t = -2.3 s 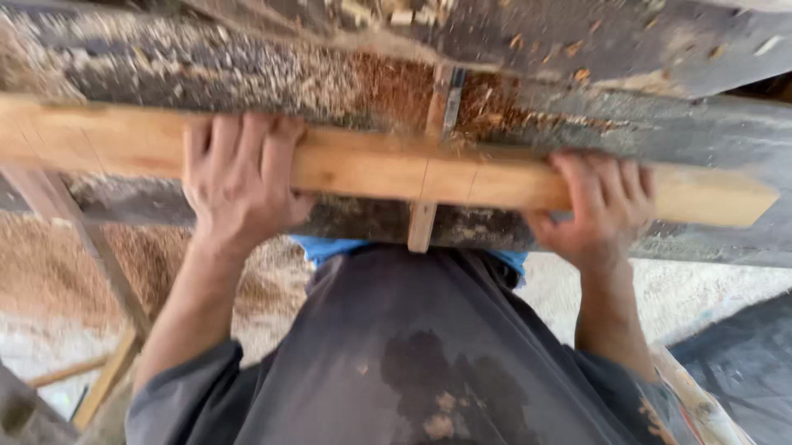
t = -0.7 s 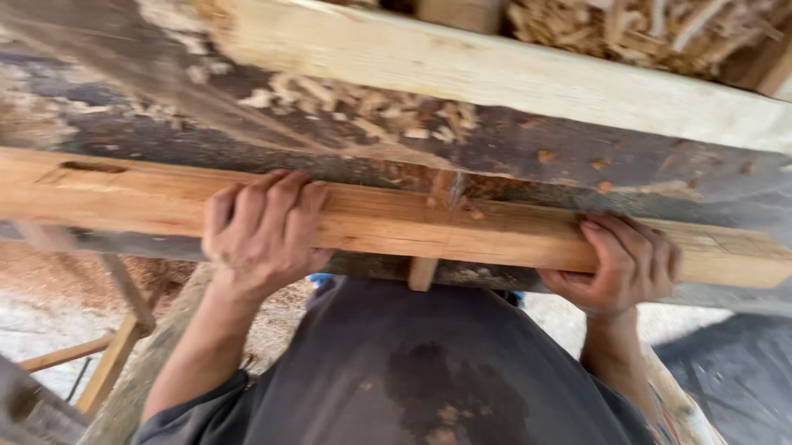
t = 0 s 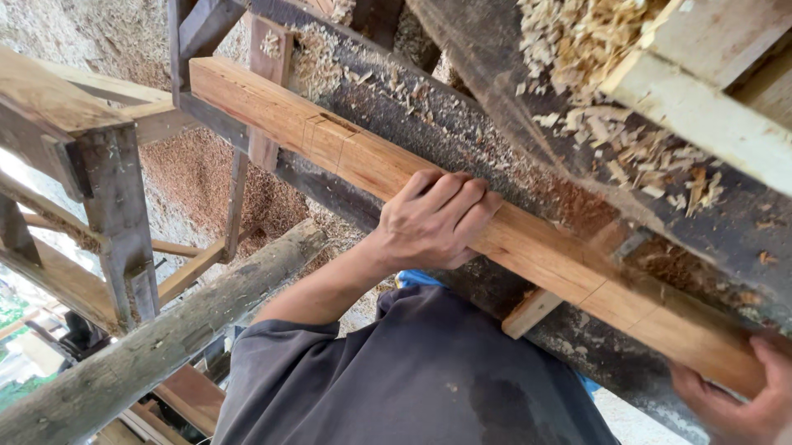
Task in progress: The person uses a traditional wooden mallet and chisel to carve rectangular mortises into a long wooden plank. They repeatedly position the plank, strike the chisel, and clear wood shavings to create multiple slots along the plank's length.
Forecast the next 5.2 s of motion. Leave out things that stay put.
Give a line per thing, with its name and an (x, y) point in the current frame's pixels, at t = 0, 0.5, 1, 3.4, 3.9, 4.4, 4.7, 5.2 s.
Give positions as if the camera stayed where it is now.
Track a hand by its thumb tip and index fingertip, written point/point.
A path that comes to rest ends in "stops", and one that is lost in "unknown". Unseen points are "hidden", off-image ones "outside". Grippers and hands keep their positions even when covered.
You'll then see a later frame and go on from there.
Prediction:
long wooden plank with mortises: (476, 222) (480, 173) (443, 228) (440, 208) (418, 224) (414, 242) (421, 243) (427, 241)
left hand: (480, 232)/(497, 190) (508, 238)/(497, 182) (472, 276)/(475, 208) (434, 262)/(427, 247) (432, 266)/(427, 249) (430, 275)/(423, 257) (438, 265)/(435, 241) (456, 270)/(473, 230)
right hand: (675, 347)/(741, 340) (694, 313)/(772, 317) outside outside outside outside (659, 423)/(773, 425) (622, 363)/(693, 362)

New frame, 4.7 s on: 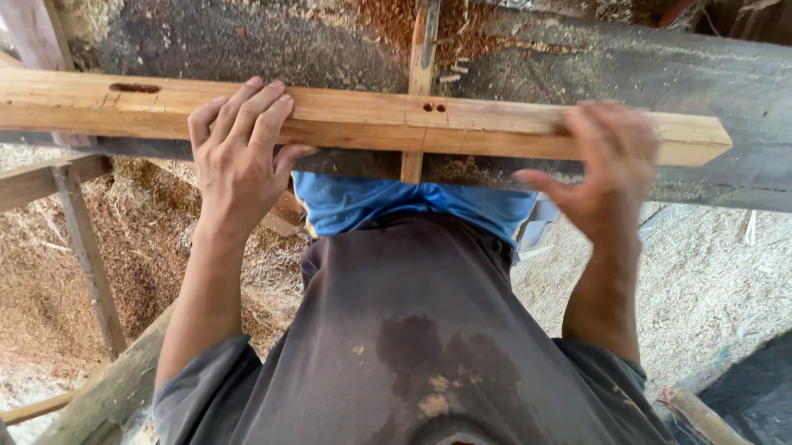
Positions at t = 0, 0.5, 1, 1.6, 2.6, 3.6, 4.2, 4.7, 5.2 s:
long wooden plank with mortises: (278, 115) (287, 120) (290, 95) (292, 91) (281, 62) (283, 57) (283, 63) (280, 77) (295, 114)
left hand: (308, 139)/(286, 98) (329, 143)/(316, 85) (331, 97)/(322, 75) (325, 98)/(325, 73) (310, 74)/(315, 42) (325, 69)/(320, 47) (320, 80)/(318, 43) (313, 100)/(313, 66) (335, 106)/(332, 79)
right hand: (531, 173)/(580, 118) (484, 145)/(517, 107) (514, 130)/(529, 113) (509, 131)/(524, 114) (495, 136)/(514, 109) (503, 135)/(523, 109) (497, 113)/(521, 84) (500, 111)/(524, 85) (523, 129)/(534, 106)

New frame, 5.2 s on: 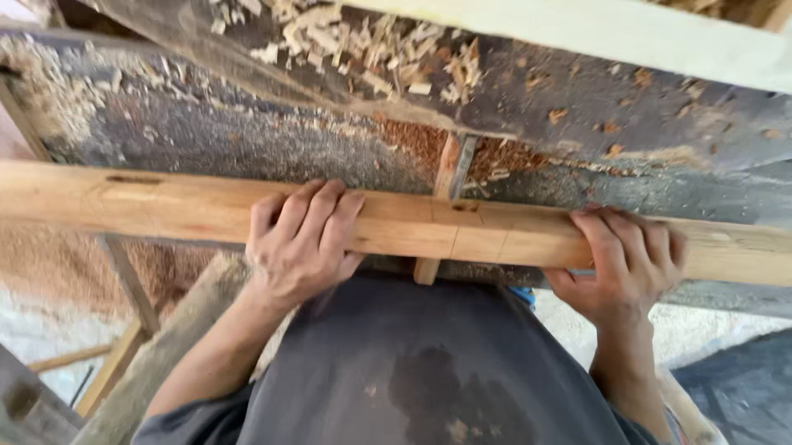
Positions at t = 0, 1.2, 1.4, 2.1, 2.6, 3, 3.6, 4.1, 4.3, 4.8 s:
long wooden plank with mortises: (303, 215) (308, 199) (305, 188) (313, 217) (317, 199) (311, 212) (318, 214) (321, 210) (318, 203) (315, 176)
left hand: (348, 204)/(346, 177) (352, 195)/(360, 168) (351, 189)/(361, 164) (370, 226)/(368, 185) (362, 211)/(358, 174) (371, 214)/(365, 178) (365, 217)/(365, 182) (365, 208)/(366, 178) (369, 207)/(367, 173) (368, 187)/(374, 161)
right hand: (562, 239)/(580, 216) (576, 223)/(592, 208) (575, 217)/(598, 200) (581, 221)/(600, 199) (576, 226)/(594, 191) (576, 220)/(593, 195) (570, 217)/(594, 195) (573, 219)/(598, 199) (574, 216)/(598, 197) (583, 210)/(607, 196)

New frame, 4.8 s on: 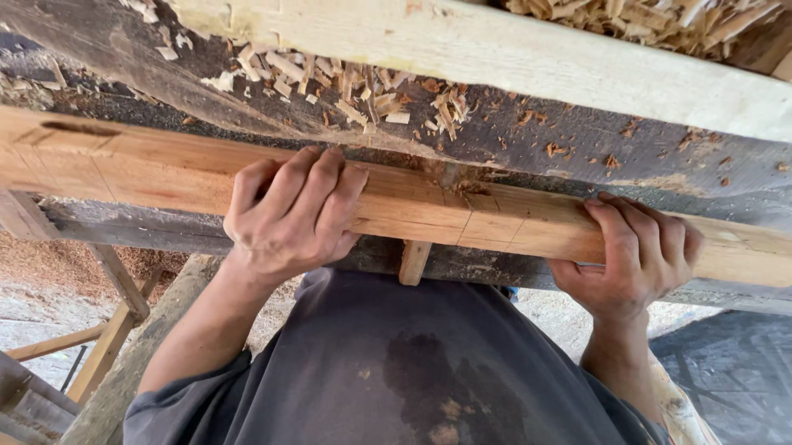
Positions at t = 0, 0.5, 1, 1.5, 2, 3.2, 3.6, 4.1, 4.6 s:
long wooden plank with mortises: (291, 185) (286, 194) (258, 193) (276, 180) (249, 177) (175, 239) outside outside outside
left hand: (349, 199)/(355, 172) (335, 206)/(340, 173) (319, 206)/(324, 165) (341, 194)/(342, 158) (304, 177)/(314, 140) (349, 281)/(319, 266) (322, 243)/(323, 229) (326, 250)/(310, 205) (330, 242)/(313, 195)
right hand: (575, 221)/(600, 207) (569, 227)/(586, 205) (523, 241)/(556, 227) (535, 237)/(576, 224) (533, 233)/(560, 217) (496, 291)/(538, 264) (512, 317)/(550, 282) (431, 283)/(482, 240) (541, 292)/(491, 263)

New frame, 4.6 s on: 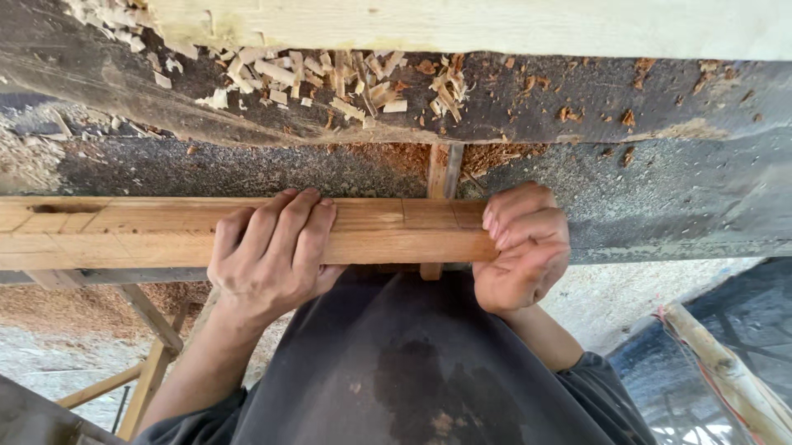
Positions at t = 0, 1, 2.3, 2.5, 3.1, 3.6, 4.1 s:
long wooden plank with mortises: (25, 232) (4, 219) (2, 232) (8, 225) (19, 218) (26, 241) (24, 231)
left hand: (347, 240)/(324, 196) (338, 213)/(316, 177) (344, 229)/(329, 190) (351, 223)/(331, 185) (346, 219)/(331, 180) (350, 215)/(329, 181) (362, 232)/(343, 191)
right hand: (568, 257)/(511, 237) (571, 217)/(514, 212) (575, 224)/(526, 225) (577, 226)/(524, 224) (583, 211)/(530, 215) (567, 206)/(530, 211) (585, 219)/(536, 225)

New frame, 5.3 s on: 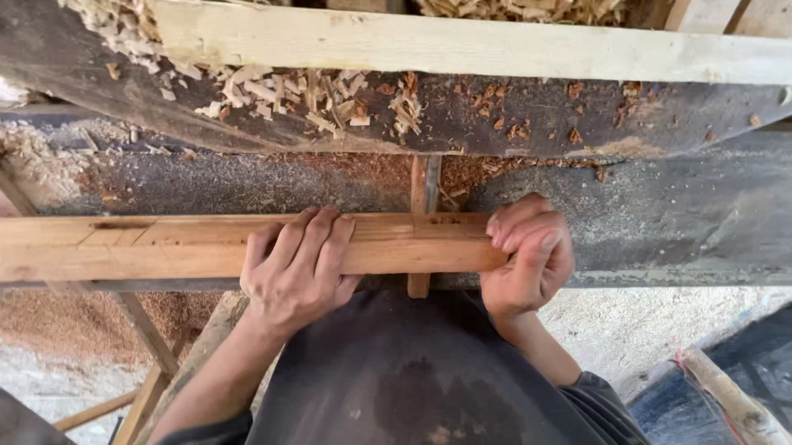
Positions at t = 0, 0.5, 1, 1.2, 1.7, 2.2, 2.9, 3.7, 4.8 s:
long wooden plank with mortises: (37, 250) (63, 232) (59, 227) (55, 224) (53, 259) (56, 245) (58, 256) (55, 253) (65, 251)
left hand: (342, 242)/(338, 208) (360, 240)/(344, 205) (359, 230)/(341, 199) (359, 228)/(339, 196) (343, 243)/(343, 203) (357, 233)/(338, 203) (372, 242)/(348, 209) (369, 240)/(351, 208) (360, 228)/(346, 193)
right hand: (552, 230)/(518, 236) (562, 229)/(521, 239) (566, 213)/(524, 227) (568, 217)/(529, 234) (567, 214)/(529, 227) (576, 219)/(537, 229) (571, 216)/(533, 229) (578, 211)/(537, 229) (579, 190)/(539, 208)

